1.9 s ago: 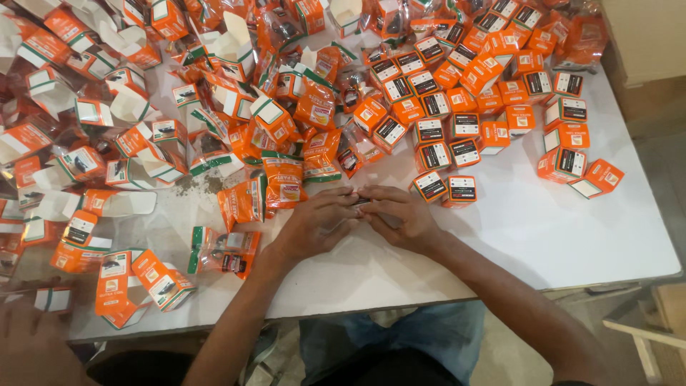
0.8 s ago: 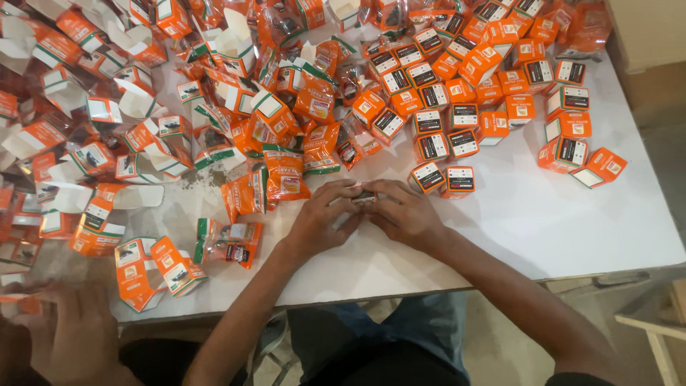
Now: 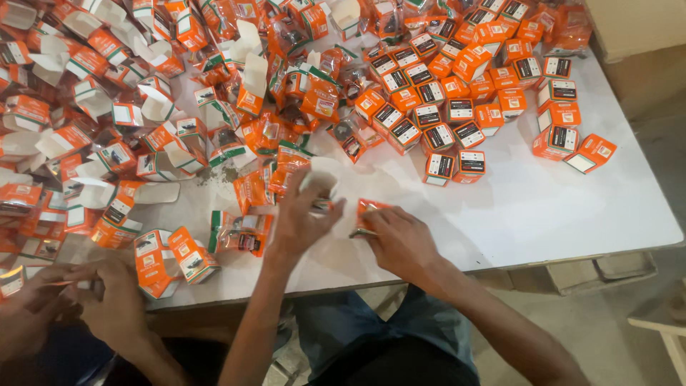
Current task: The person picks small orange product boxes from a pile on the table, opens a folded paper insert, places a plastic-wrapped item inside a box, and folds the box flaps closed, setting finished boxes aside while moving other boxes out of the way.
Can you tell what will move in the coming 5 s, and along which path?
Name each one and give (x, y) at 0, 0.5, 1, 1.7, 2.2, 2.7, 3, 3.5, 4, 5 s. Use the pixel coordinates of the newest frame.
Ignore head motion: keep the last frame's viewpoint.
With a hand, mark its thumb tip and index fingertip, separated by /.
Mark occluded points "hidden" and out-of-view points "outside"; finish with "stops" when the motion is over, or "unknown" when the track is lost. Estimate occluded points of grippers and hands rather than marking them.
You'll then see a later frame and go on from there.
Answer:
small orange product box: (318, 191) (372, 223) (376, 227) (370, 220) (365, 219) (368, 220) (366, 216) (369, 219) (367, 215) (399, 170)
orange plastic-wrapped item: (369, 218) (378, 228) (377, 231) (365, 227) (365, 221) hidden hidden hidden hidden hidden
orange plastic-wrapped item: (289, 167) (289, 167) (289, 167) (289, 167) (289, 167) (289, 167) (289, 167) (289, 167) (289, 167) (366, 243)
left hand: (340, 203)/(328, 185) (384, 252)/(366, 193) (389, 252)/(374, 199) (376, 243)/(366, 195) (369, 234)/(343, 203) (362, 227)/(357, 215) (361, 239)/(361, 216) (364, 237)/(368, 225) (365, 236)/(364, 223) (254, 107)/(226, 66)
right hand: (368, 237)/(369, 219) (389, 240)/(388, 223) (389, 241)/(384, 228) (384, 236)/(373, 223) (366, 244)/(365, 221) (375, 240)/(378, 215) (374, 240)/(365, 218) (385, 233)/(379, 219) (381, 229)/(372, 219) (373, 248)/(361, 237)

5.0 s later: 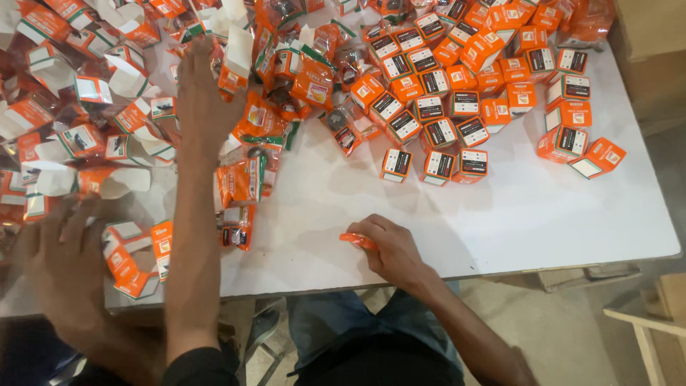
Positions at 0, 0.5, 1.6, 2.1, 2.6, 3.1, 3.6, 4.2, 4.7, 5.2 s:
small orange product box: (234, 71) (337, 187) (365, 227) (365, 218) (360, 217) (363, 218) (362, 228) (362, 225) (362, 230) (376, 215)
orange plastic-wrapped item: (358, 239) (395, 210) (363, 227) (367, 218) hidden hidden hidden hidden hidden hidden
left hand: (241, 87)/(209, 38) (341, 210)/(326, 166) (372, 246)/(363, 212) (355, 244)/(349, 200) (362, 243)/(358, 213) (356, 231)/(357, 220) (352, 247)/(361, 229) (361, 246)/(359, 235) (355, 248)/(356, 237) (329, 228)/(327, 201)
right hand: (365, 245)/(352, 233) (401, 233)/(395, 197) (372, 233)/(366, 222) (355, 249)/(362, 216) (372, 246)/(367, 215) (368, 239)/(371, 224) (371, 250)/(373, 235) (376, 241)/(367, 232) (374, 248)/(368, 233) (381, 228)/(381, 219)

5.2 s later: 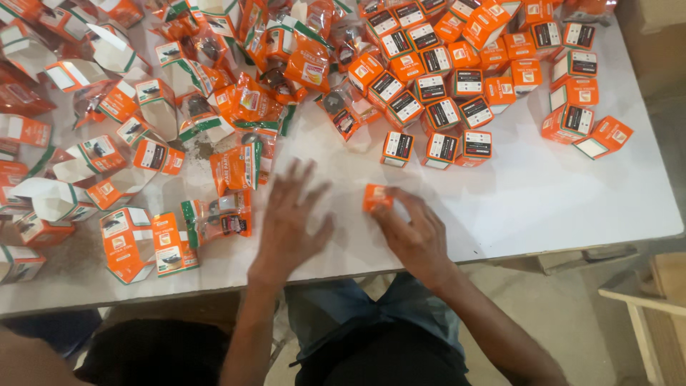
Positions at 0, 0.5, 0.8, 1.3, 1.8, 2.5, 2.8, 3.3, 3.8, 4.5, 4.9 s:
small orange product box: (377, 198) (404, 169) stops
small orange product box: hidden (214, 5) (214, 5) (235, 5) (278, 42) (368, 219) (374, 223) (374, 222) (374, 224) (371, 222) (370, 233)
orange plastic-wrapped item: (235, 168) (343, 187) (367, 214) (361, 216) (373, 197) (372, 226) (372, 231) (370, 228) hidden hidden hidden
left hand: (328, 213)/(326, 184) (336, 194)/(331, 161) (223, 42)/outside (247, 15)/outside (291, 70)/(270, 27) (373, 242)/(363, 205) (377, 242)/(370, 204) (378, 243)/(362, 200) (365, 240)/(366, 214) (362, 244)/(367, 219) (362, 241)/(359, 232)
right hand: (382, 212)/(381, 202) (336, 208)/(339, 166) (367, 207)/(365, 197) (359, 203)/(362, 195) (370, 194)/(374, 169) (376, 260)/(378, 220) (381, 232)/(381, 221) (382, 245)/(374, 213) (379, 244)/(377, 217) (377, 243)/(372, 221) (378, 243)/(388, 238)

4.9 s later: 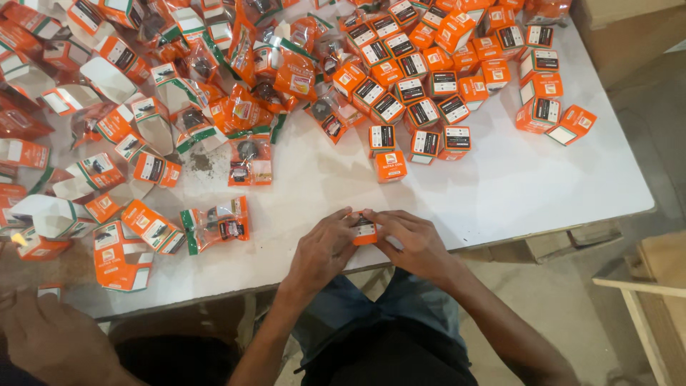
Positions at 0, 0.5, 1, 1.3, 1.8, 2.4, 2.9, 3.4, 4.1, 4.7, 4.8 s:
small orange product box: (363, 231) (361, 224) (361, 225) (368, 221) (388, 188) stops
small orange product box: (156, 169) (156, 169) (156, 169) (156, 169) (156, 169) (281, 201) (356, 210) (358, 219) (361, 214) (345, 210) (348, 209)
orange plastic-wrapped item: (217, 224) (217, 224) (217, 224) (217, 224) (336, 214) (379, 240) (389, 216) (359, 226) (362, 218) hidden hidden
left hand: (357, 242)/(354, 233) (355, 239)/(353, 225) (350, 250)/(358, 235) (317, 239)/(314, 208) (303, 230)/(291, 198) (295, 194)/(289, 199) (372, 238)/(353, 188) (375, 244)/(359, 195) (362, 246)/(356, 202) (345, 239)/(347, 214) (339, 242)/(348, 213)
right hand: (373, 242)/(382, 236) (369, 239)/(364, 227) (370, 245)/(365, 234) (381, 233)/(373, 223) (339, 235)/(322, 214) (385, 236)/(377, 237) (380, 230)/(398, 191) (370, 233)/(366, 221) (345, 255)/(357, 210) (363, 239)/(355, 211) (361, 237)/(356, 212)

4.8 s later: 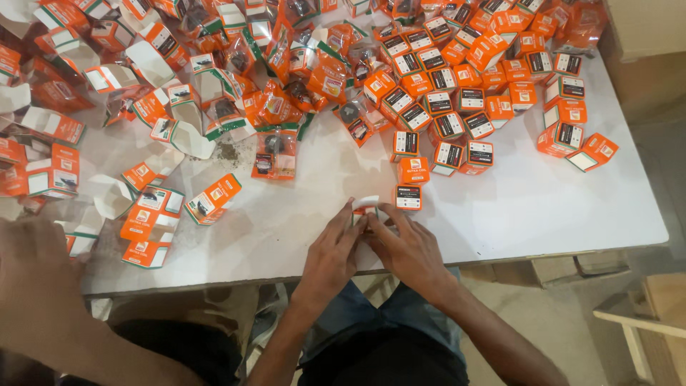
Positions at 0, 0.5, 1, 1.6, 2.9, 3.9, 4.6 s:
small orange product box: (366, 212) (369, 207) (371, 227) (368, 221) (377, 205) (408, 156) (408, 156)
small orange product box: (212, 199) (212, 199) (212, 199) (212, 199) (212, 199) (344, 211) (373, 223)
orange plastic-wrapped item: (274, 153) (274, 153) (274, 153) (274, 153) (274, 153) (413, 211) (375, 223)
left hand: (351, 244)/(364, 216) (366, 237)/(366, 206) (366, 238)/(364, 229) (364, 239)/(367, 225) (344, 234)/(332, 198) (355, 232)/(326, 187) (381, 250)/(370, 209)
right hand: (373, 242)/(372, 217) (374, 237)/(372, 211) (382, 238)/(387, 238) (377, 234)/(371, 219) (386, 222)/(380, 215) (416, 209)/(415, 202) (388, 240)/(382, 219)

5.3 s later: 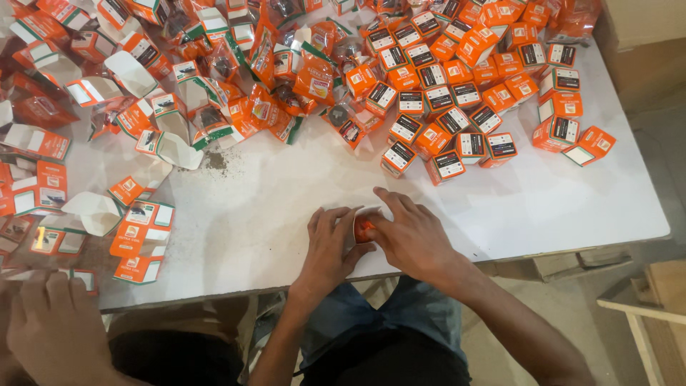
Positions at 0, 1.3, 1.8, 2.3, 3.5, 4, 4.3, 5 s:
small orange product box: (367, 226) (365, 211) (366, 219) (363, 217) (393, 165) stops
small orange product box: hidden hidden hidden hidden hidden hidden (264, 140) (358, 222)
orange plastic-wrapped item: (345, 124) (345, 124) (345, 124) (345, 124) (345, 124) (347, 127) (348, 129) (380, 211)
orange plastic-wrapped item: (313, 77) (313, 77) (313, 77) (313, 77) (321, 72) (308, 134) (314, 146) (314, 146)
orange plastic-wrapped item: (255, 110) (255, 110) (255, 110) (255, 110) hidden (222, 186) (233, 205) (233, 205)
orange plastic-wrapped item: (284, 121) (284, 121) (284, 121) (284, 121) (284, 121) (270, 188) stops
left hand: (370, 247)/(358, 210) (350, 237)/(356, 203) (359, 234)/(353, 227) (354, 240)/(360, 224) (330, 91)/(302, 38) (308, 154)/(291, 133) (280, 146)/(272, 144) (373, 240)/(359, 184)
right hand: (372, 234)/(372, 223) (374, 233)/(364, 207) (376, 231)/(383, 228) (371, 233)/(366, 221) (309, 218)/(298, 181) (339, 143)/(341, 110) (347, 148)/(347, 121) (384, 224)/(389, 195)

